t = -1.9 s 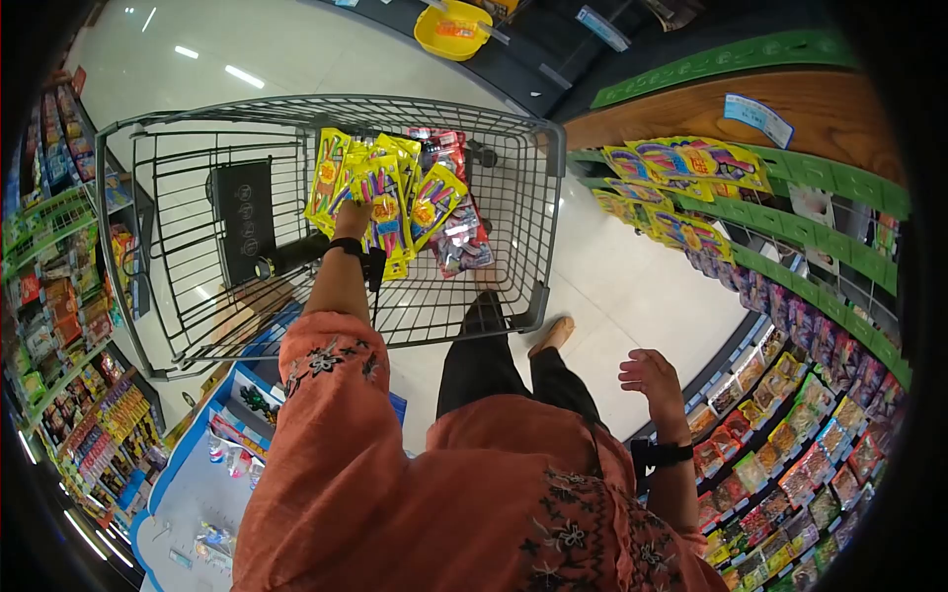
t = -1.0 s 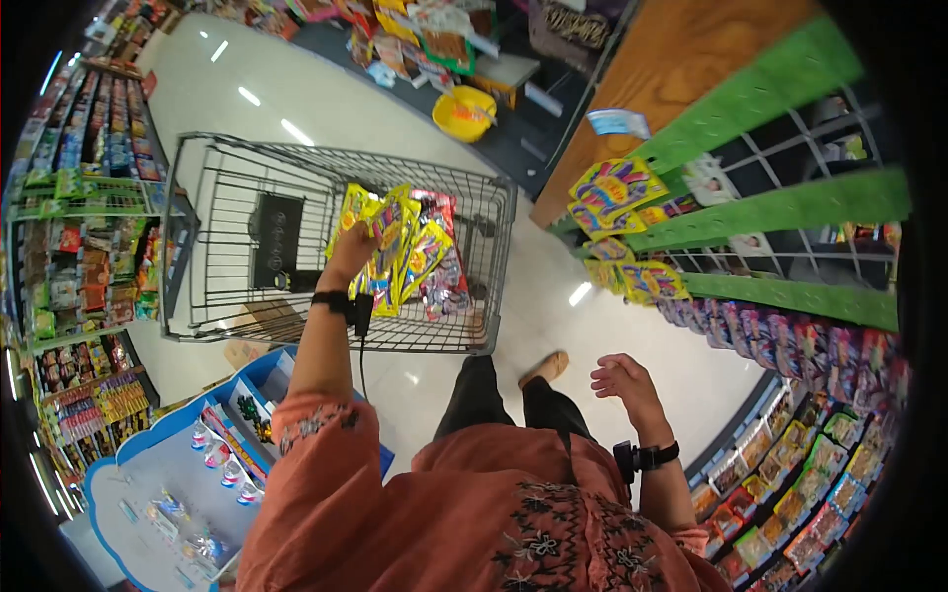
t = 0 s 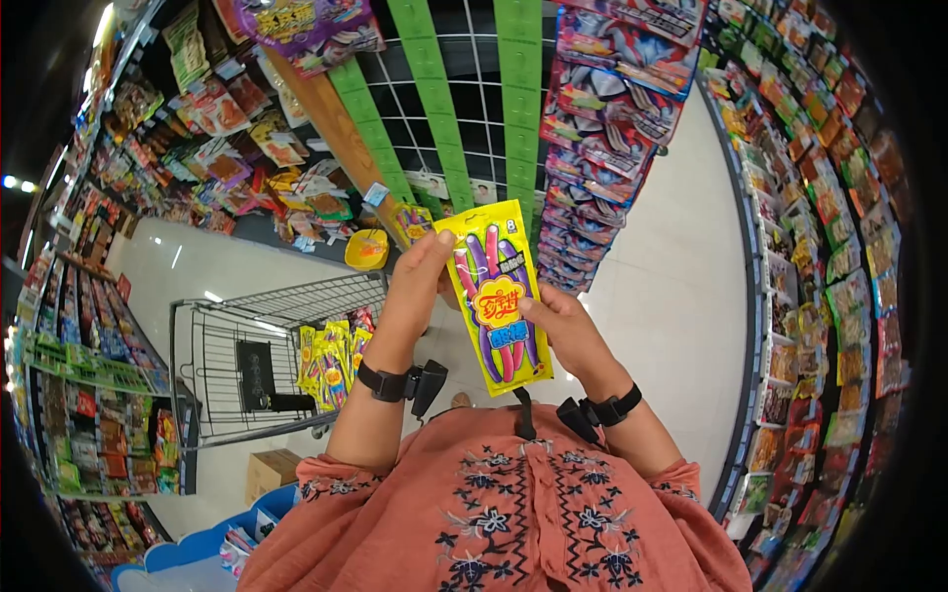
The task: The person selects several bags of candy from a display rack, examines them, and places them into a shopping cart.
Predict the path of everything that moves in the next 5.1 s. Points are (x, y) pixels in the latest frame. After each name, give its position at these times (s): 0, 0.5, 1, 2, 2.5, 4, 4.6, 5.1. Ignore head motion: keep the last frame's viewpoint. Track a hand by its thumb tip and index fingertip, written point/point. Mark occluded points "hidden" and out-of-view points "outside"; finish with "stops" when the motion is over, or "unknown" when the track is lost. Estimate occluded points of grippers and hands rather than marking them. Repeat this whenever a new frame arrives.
yellow Chupa Chups candy bag: (496, 299) (459, 265) (419, 248) (360, 255) (370, 255) (549, 326) (540, 312) (544, 315)
green hanging display strip: (520, 96) (520, 96) (520, 96) (520, 96) (520, 96) (520, 96) (520, 96) (527, 141)
left hand: (445, 235)/(463, 240) (418, 227)/(448, 241) (404, 258)/(419, 263) (387, 253)/(421, 256) (398, 253)/(431, 263) (543, 324)/(549, 336) (520, 279)/(529, 291) (517, 245)/(517, 242)
right hand: (524, 301)/(508, 293) (494, 272)/(485, 264) (459, 254)/(449, 251) (434, 288)/(421, 287) (447, 289)/(434, 289) (591, 305)/(576, 307) (575, 298)/(564, 298) (575, 310)/(565, 309)

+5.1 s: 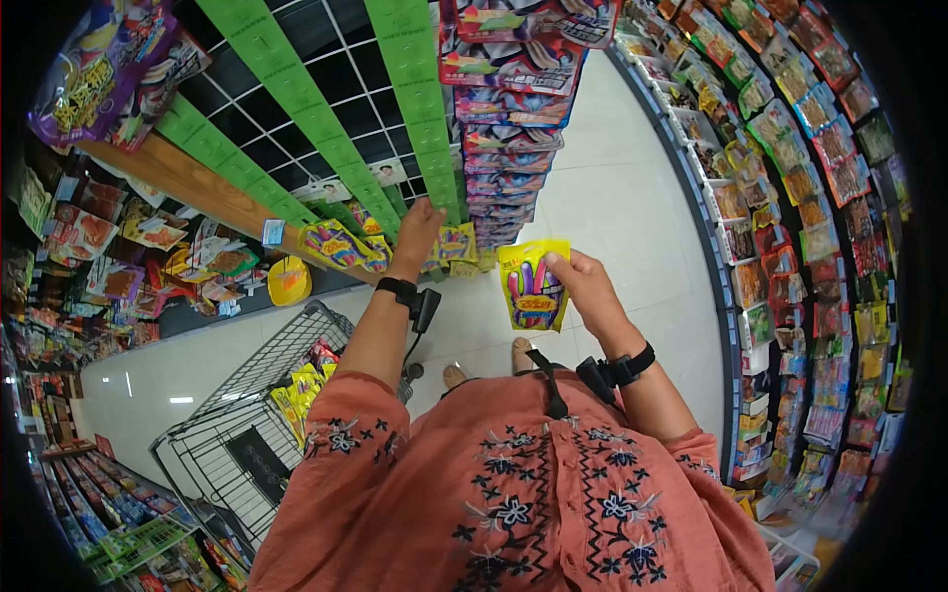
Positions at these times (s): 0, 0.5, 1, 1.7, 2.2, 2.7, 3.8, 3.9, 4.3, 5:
yellow Chupa Chups candy bag: (533, 284) (508, 294) (483, 302) (486, 308) (478, 272) (450, 241) stops
green hanging display strip: (419, 96) (424, 119) (429, 142) (431, 158) (441, 147) (427, 135) (445, 127) stops
left hand: (447, 212)/(444, 207) (451, 236)/(452, 230) (456, 256)/(461, 253) (456, 264)/(461, 262) (462, 265)/(464, 261) (445, 240)/(441, 244) (361, 368)/(367, 366) (345, 395)/(350, 391) (295, 430)/(303, 433) (309, 416)/(308, 422)
right hand: (550, 257)/(536, 259) (515, 270)/(505, 277) (485, 280)/(478, 287) (485, 287)/(480, 294) (489, 280)/(492, 273) (532, 281)/(526, 280) (493, 286)/(491, 295) (477, 294)/(477, 304) (429, 315)/(424, 319) (421, 357)/(425, 361)

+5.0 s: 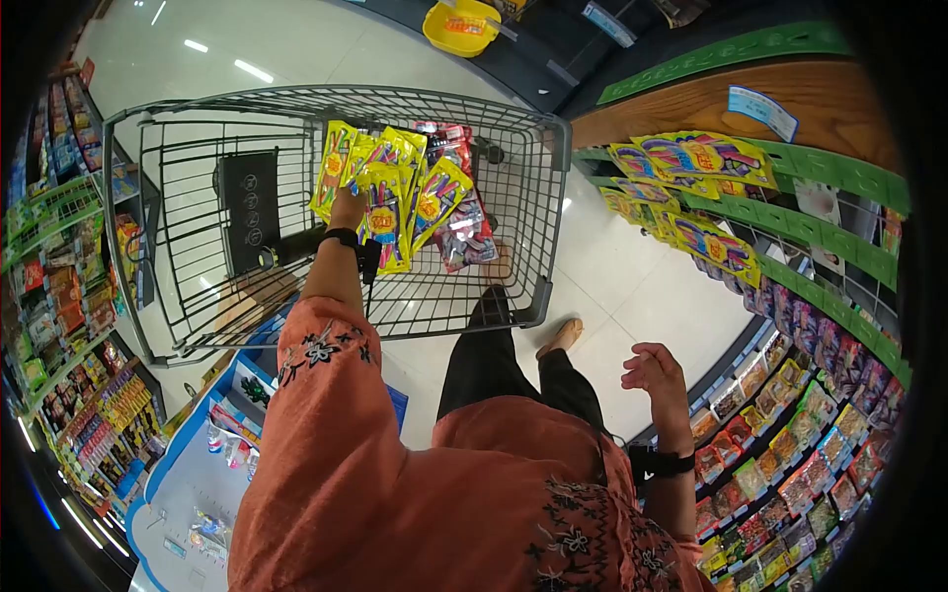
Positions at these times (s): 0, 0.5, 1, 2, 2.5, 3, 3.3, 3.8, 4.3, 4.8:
yellow Chupa Chups candy bag: (355, 175) (366, 174) (372, 172) (715, 474) (781, 469) (787, 472) (789, 467) (788, 456) (788, 453) (791, 432)
left hand: (365, 193)/(353, 196) (377, 188)/(369, 194) (387, 190)/(377, 191) (742, 447)/(752, 396) (790, 457)/(790, 419) (795, 459)/(792, 432) (802, 452)/(797, 427) (805, 431)/(794, 416) (811, 426)/(800, 413) (814, 407)/(810, 397)
right hand: (647, 354)/(636, 352) (641, 360)/(630, 359) (633, 362)/(623, 361) (726, 472)/(718, 428) (776, 474)/(776, 453) (782, 477)/(782, 452) (785, 469)/(784, 445) (791, 455)/(787, 432) (792, 449)/(788, 426) (790, 499)/(793, 473)

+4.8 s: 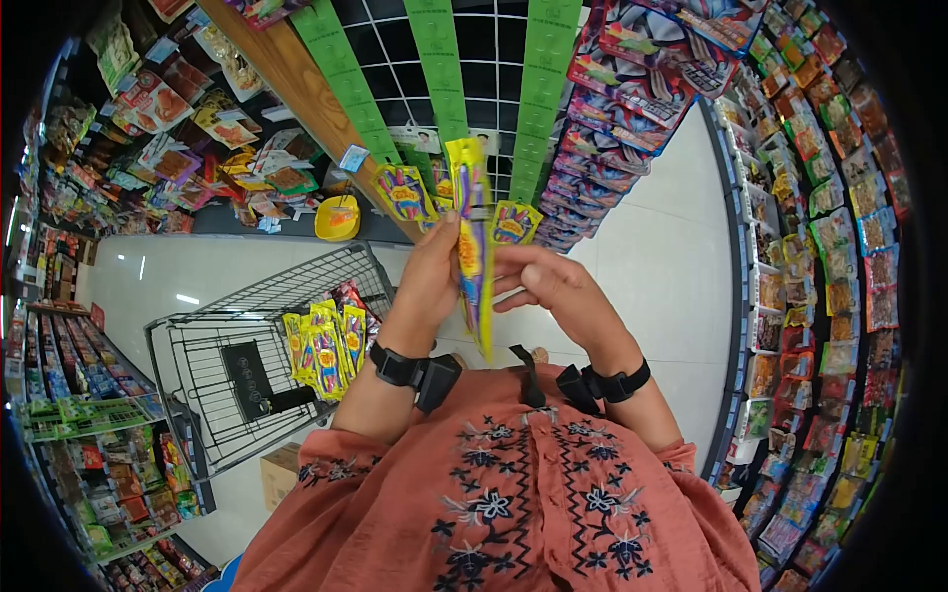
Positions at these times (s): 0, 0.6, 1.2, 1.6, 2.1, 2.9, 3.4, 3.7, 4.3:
yellow Chupa Chups candy bag: (472, 244) (418, 273) (428, 260) (466, 223) (471, 210) (490, 221) (570, 273) (562, 291) (578, 294)
left hand: (451, 212)/(474, 212) (429, 222)/(463, 222) (433, 202)/(472, 201) (400, 200)/(451, 188) (433, 208)/(462, 193) (464, 213)/(494, 206) (543, 259)/(542, 248) (555, 254)/(556, 256) (524, 183)/(518, 187)
right hand: (526, 271)/(494, 256) (516, 279)/(485, 284) (496, 277)/(488, 285) (538, 243)/(523, 247) (533, 246)/(522, 244) (544, 245)/(536, 223) (576, 260)/(563, 263) (573, 271)/(563, 269) (607, 262)/(587, 270)

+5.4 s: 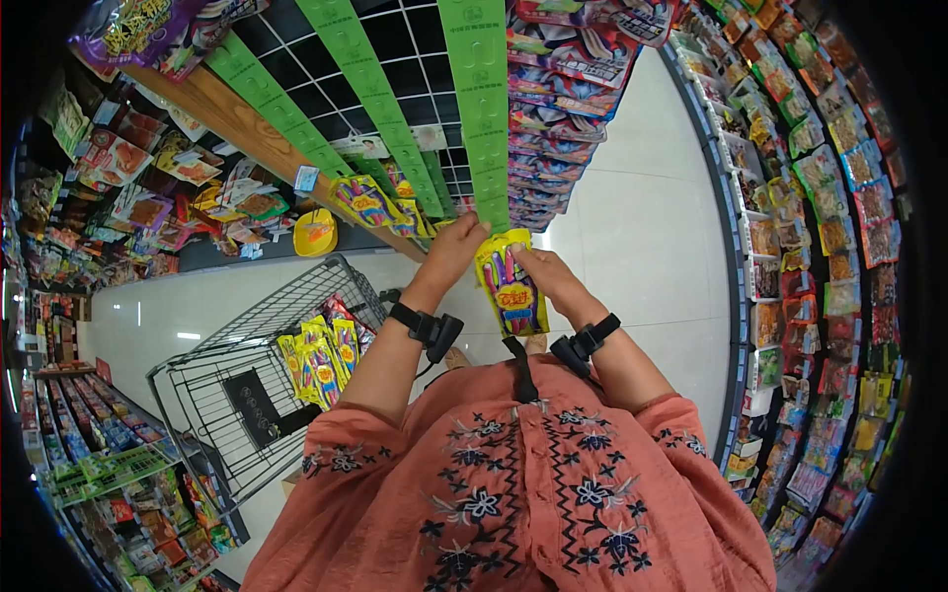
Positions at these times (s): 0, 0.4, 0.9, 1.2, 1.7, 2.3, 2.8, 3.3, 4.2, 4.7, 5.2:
yellow Chupa Chups candy bag: (511, 283) (511, 285) (504, 257) (500, 237) (484, 202) stops
yellow Chupa Chups candy bag: hidden hidden hidden hidden hidden hidden (324, 369) (324, 369) (316, 363) (303, 303) (456, 222)
green hanging display strip: (483, 104) (483, 104) (486, 107) (487, 102) (459, 41) stops
left hand: (486, 228)/(490, 227) (485, 229)/(488, 229) (488, 222)/(490, 226) (487, 218)/(490, 208) (460, 213)/(456, 199) (360, 330)/(366, 331) (289, 363)/(293, 365) (308, 368)/(309, 372) (305, 351)/(304, 356) (272, 290)/(282, 284) (435, 233)/(439, 220)
right hand: (514, 246)/(501, 265) (513, 249)/(502, 267) (509, 245)/(506, 255) (514, 238)/(513, 237) (526, 254)/(522, 248) (507, 291)/(505, 298) (445, 296)/(446, 305) (411, 325)/(412, 329) (412, 328)/(412, 330) (325, 305)/(325, 298) (486, 225)/(472, 221)

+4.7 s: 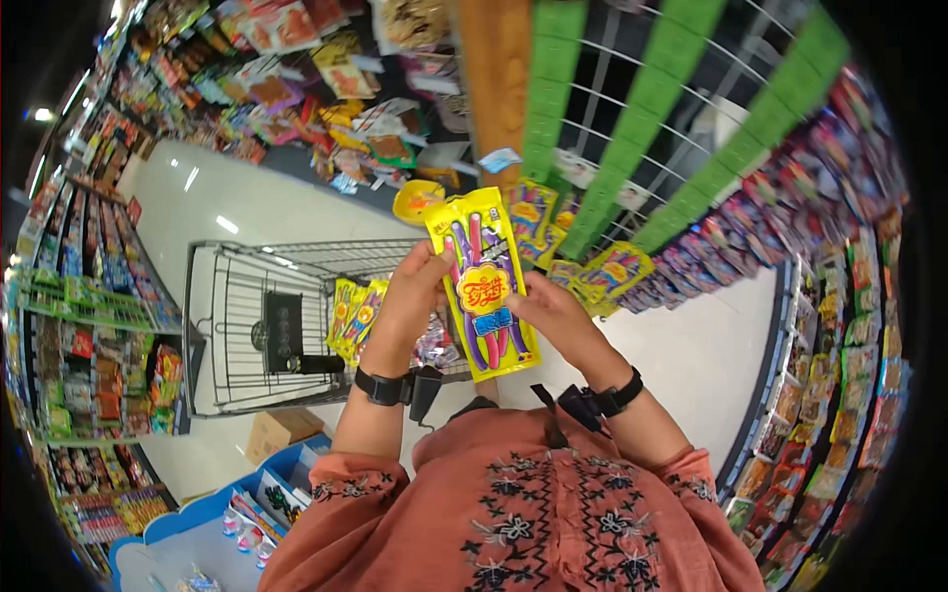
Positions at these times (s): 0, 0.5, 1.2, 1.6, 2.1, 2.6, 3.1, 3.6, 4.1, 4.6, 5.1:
yellow Chupa Chups candy bag: (483, 284) (667, 294) (647, 295) (634, 303) (633, 317) (636, 349) (675, 362) (666, 355) (648, 339) (647, 335) (638, 338)
green hanging display strip: (748, 141) (748, 141) (748, 141) (748, 141) (748, 141) (748, 141) (748, 141) (755, 176) (747, 187) (766, 209) (765, 212)
left hand: (448, 252)/(456, 250) (650, 294)/(640, 281) (656, 276)/(684, 290) (642, 284)/(674, 294) (644, 303)/(672, 314) (628, 331)/(615, 340) (654, 233)/(648, 216) (660, 237)/(648, 229) (653, 250)/(640, 253) (656, 273)/(641, 275) (654, 276)/(641, 278)
right hand: (511, 299)/(499, 289) (682, 309)/(669, 298) (683, 354)/(678, 323) (664, 371)/(655, 348) (659, 381)/(649, 358) (664, 343)/(651, 335) (702, 346)/(685, 338) (692, 332)/(670, 332) (673, 312)/(652, 316) (668, 298)/(646, 311) (660, 301)/(639, 315)

